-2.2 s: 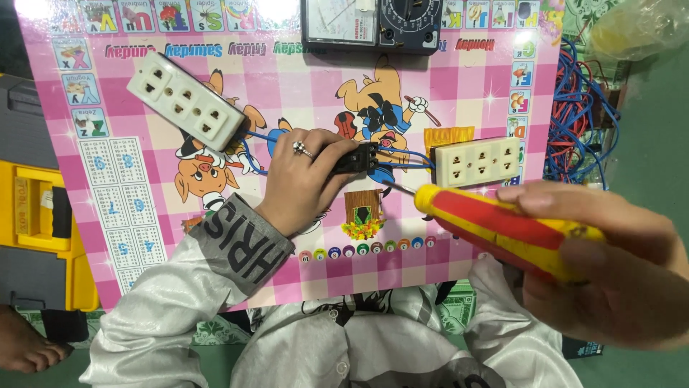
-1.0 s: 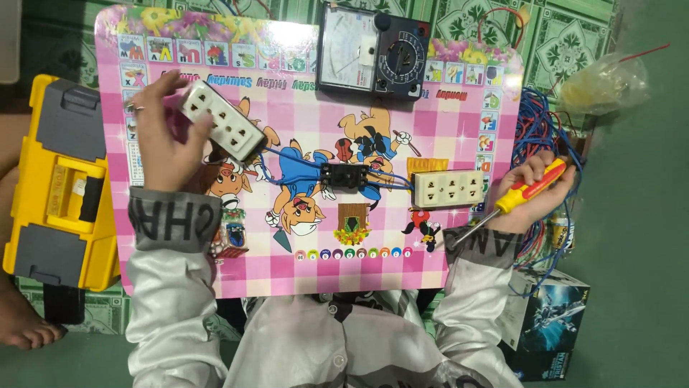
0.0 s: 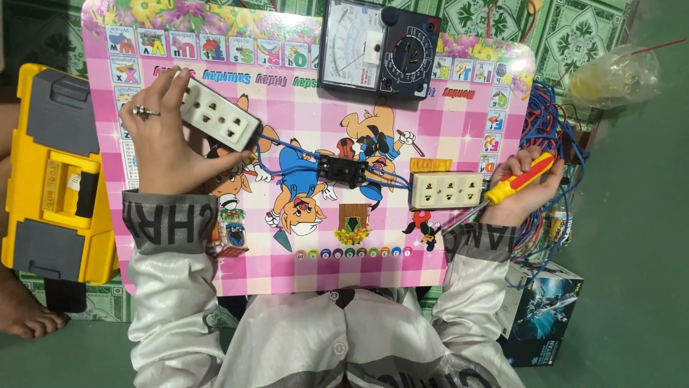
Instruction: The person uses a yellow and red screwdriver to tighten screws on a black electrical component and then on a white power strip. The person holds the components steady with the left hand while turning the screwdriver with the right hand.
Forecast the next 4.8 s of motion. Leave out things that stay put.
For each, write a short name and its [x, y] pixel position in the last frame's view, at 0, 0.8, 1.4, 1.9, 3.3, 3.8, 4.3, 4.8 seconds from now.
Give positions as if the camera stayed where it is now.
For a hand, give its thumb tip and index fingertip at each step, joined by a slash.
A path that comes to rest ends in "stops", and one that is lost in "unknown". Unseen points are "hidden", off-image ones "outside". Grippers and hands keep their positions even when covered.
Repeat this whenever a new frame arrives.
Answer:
black circuit breaker: [341, 169] [341, 169] [346, 174] [344, 173] [282, 146] stops
white power strip: [217, 114] [144, 85] stops
white power strip: [447, 191] [447, 191] [447, 191] [447, 191] [442, 202] [404, 184] [395, 181] [394, 180]
left hand: [248, 152]/[187, 74] [232, 148]/[237, 155] [332, 175]/[339, 166] [345, 186]/[339, 160] [417, 207]/[435, 183] [382, 193]/[396, 166] [377, 194]/[385, 163] [370, 197]/[383, 158]
right hand: [559, 160]/[538, 155] [557, 162]/[545, 156] [554, 160]/[542, 154] [556, 160]/[543, 152] [554, 160]/[541, 152] [555, 161]/[541, 154] [562, 161]/[545, 153] [594, 190]/[573, 183]

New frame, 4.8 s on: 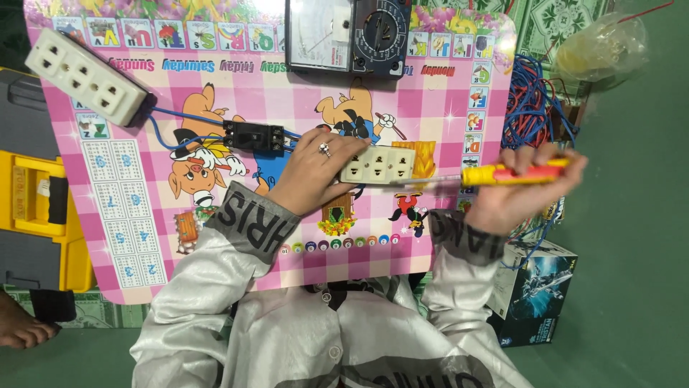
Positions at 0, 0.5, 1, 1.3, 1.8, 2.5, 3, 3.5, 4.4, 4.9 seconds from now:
yellow and red screwdriver: [495, 174] [487, 191] [479, 190] [482, 188] [433, 211] [476, 190] [450, 171] [464, 152] [459, 198] [470, 210]
white power strip: [377, 165] [378, 164] [379, 162] [379, 162] [378, 162] [379, 162] [380, 163] [382, 151] [377, 170] [376, 169]
right hand: [583, 164]/[561, 157] [551, 195]/[547, 192] [536, 193]/[536, 188] [544, 190]/[543, 186] [431, 246]/[436, 247] [523, 192]/[533, 195] [443, 189]/[442, 165] [503, 170]/[480, 158] [508, 236]/[464, 228] [567, 278]/[516, 254]

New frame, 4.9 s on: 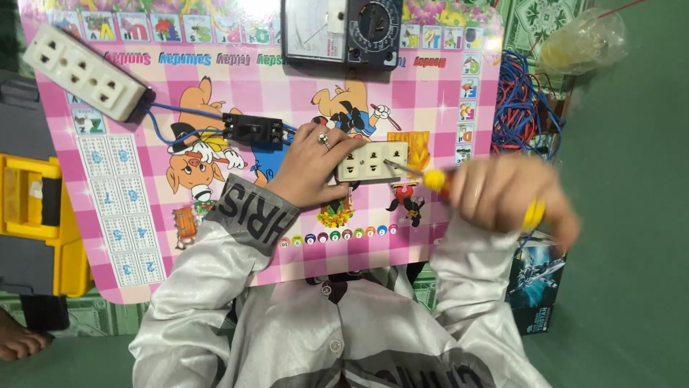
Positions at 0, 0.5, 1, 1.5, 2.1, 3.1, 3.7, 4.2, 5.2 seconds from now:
yellow and red screwdriver: [465, 191] [459, 161] [442, 213] [450, 183] [448, 181] [450, 180] [450, 177] [456, 181] [452, 185]
right hand: [560, 248]/[511, 232] [466, 139]/[501, 143] [461, 280]/[469, 263] [449, 199]/[481, 176] [446, 213]/[481, 179] [450, 204]/[487, 173] [467, 204]/[485, 181] [460, 190]/[496, 166] [453, 200]/[489, 183]

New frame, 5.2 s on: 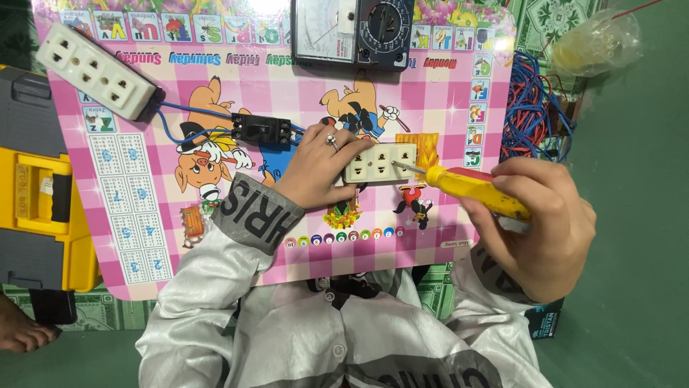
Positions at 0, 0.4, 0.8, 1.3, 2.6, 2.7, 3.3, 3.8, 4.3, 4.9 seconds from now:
yellow and red screwdriver: [463, 185] [563, 171] [523, 139] [520, 138] [510, 171] [511, 175] [496, 180] [480, 201] stops
left hand: [357, 184]/[370, 144] [368, 195]/[374, 145] [398, 165]/[393, 161] [394, 156]/[391, 157] [393, 185]/[392, 158] stops
right hand: [464, 201]/[501, 184] [655, 158]/[679, 144] [550, 124]/[542, 128] [541, 122]/[536, 126] [580, 165]/[600, 166] [582, 171]/[604, 173] [559, 178]/[585, 182] [515, 216]/[552, 226] [526, 209]/[558, 216] [528, 211]/[561, 221]

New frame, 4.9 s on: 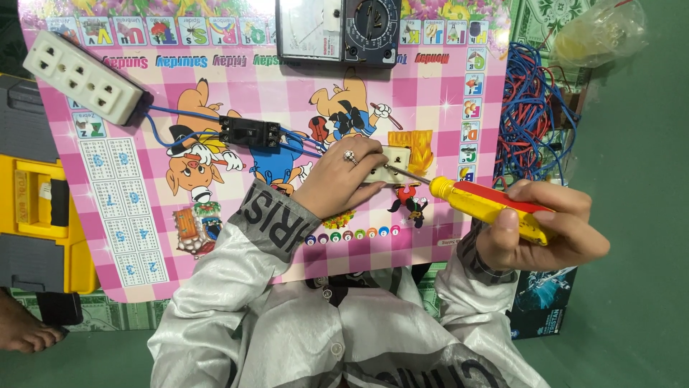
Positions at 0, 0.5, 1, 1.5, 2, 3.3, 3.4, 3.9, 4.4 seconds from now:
yellow and red screwdriver: [474, 202] [461, 203] [456, 202] [460, 212] [534, 152] [523, 147] [521, 145] [505, 141] [459, 168]
left hand: [387, 182]/[384, 159] [388, 183]/[383, 159] [389, 182]/[384, 158] [389, 180]/[385, 159] [388, 163]/[382, 164] [386, 98]/[375, 102] [375, 90]/[366, 93] [366, 182]/[365, 136] [361, 184]/[362, 144]
right hand: [516, 213]/[551, 223] [474, 221]/[531, 222] [446, 231]/[498, 208] [467, 232]/[512, 216] [571, 129]/[564, 120] [553, 124]/[546, 111] [552, 122]/[545, 110] [553, 122]/[550, 111] [506, 171]/[543, 159]

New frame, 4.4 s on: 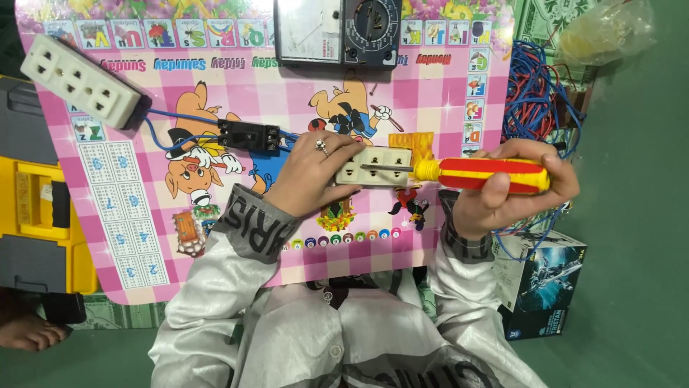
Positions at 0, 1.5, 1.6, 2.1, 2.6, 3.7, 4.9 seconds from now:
yellow and red screwdriver: [461, 172] [434, 212] [440, 182] [432, 195] [420, 201] [427, 183] [418, 184]
right hand: [508, 176]/[547, 164] [499, 265]/[473, 256] [496, 228]/[461, 205] [451, 215]/[462, 209] [422, 229]/[435, 235] [411, 232]/[461, 167] [420, 208]/[426, 206]

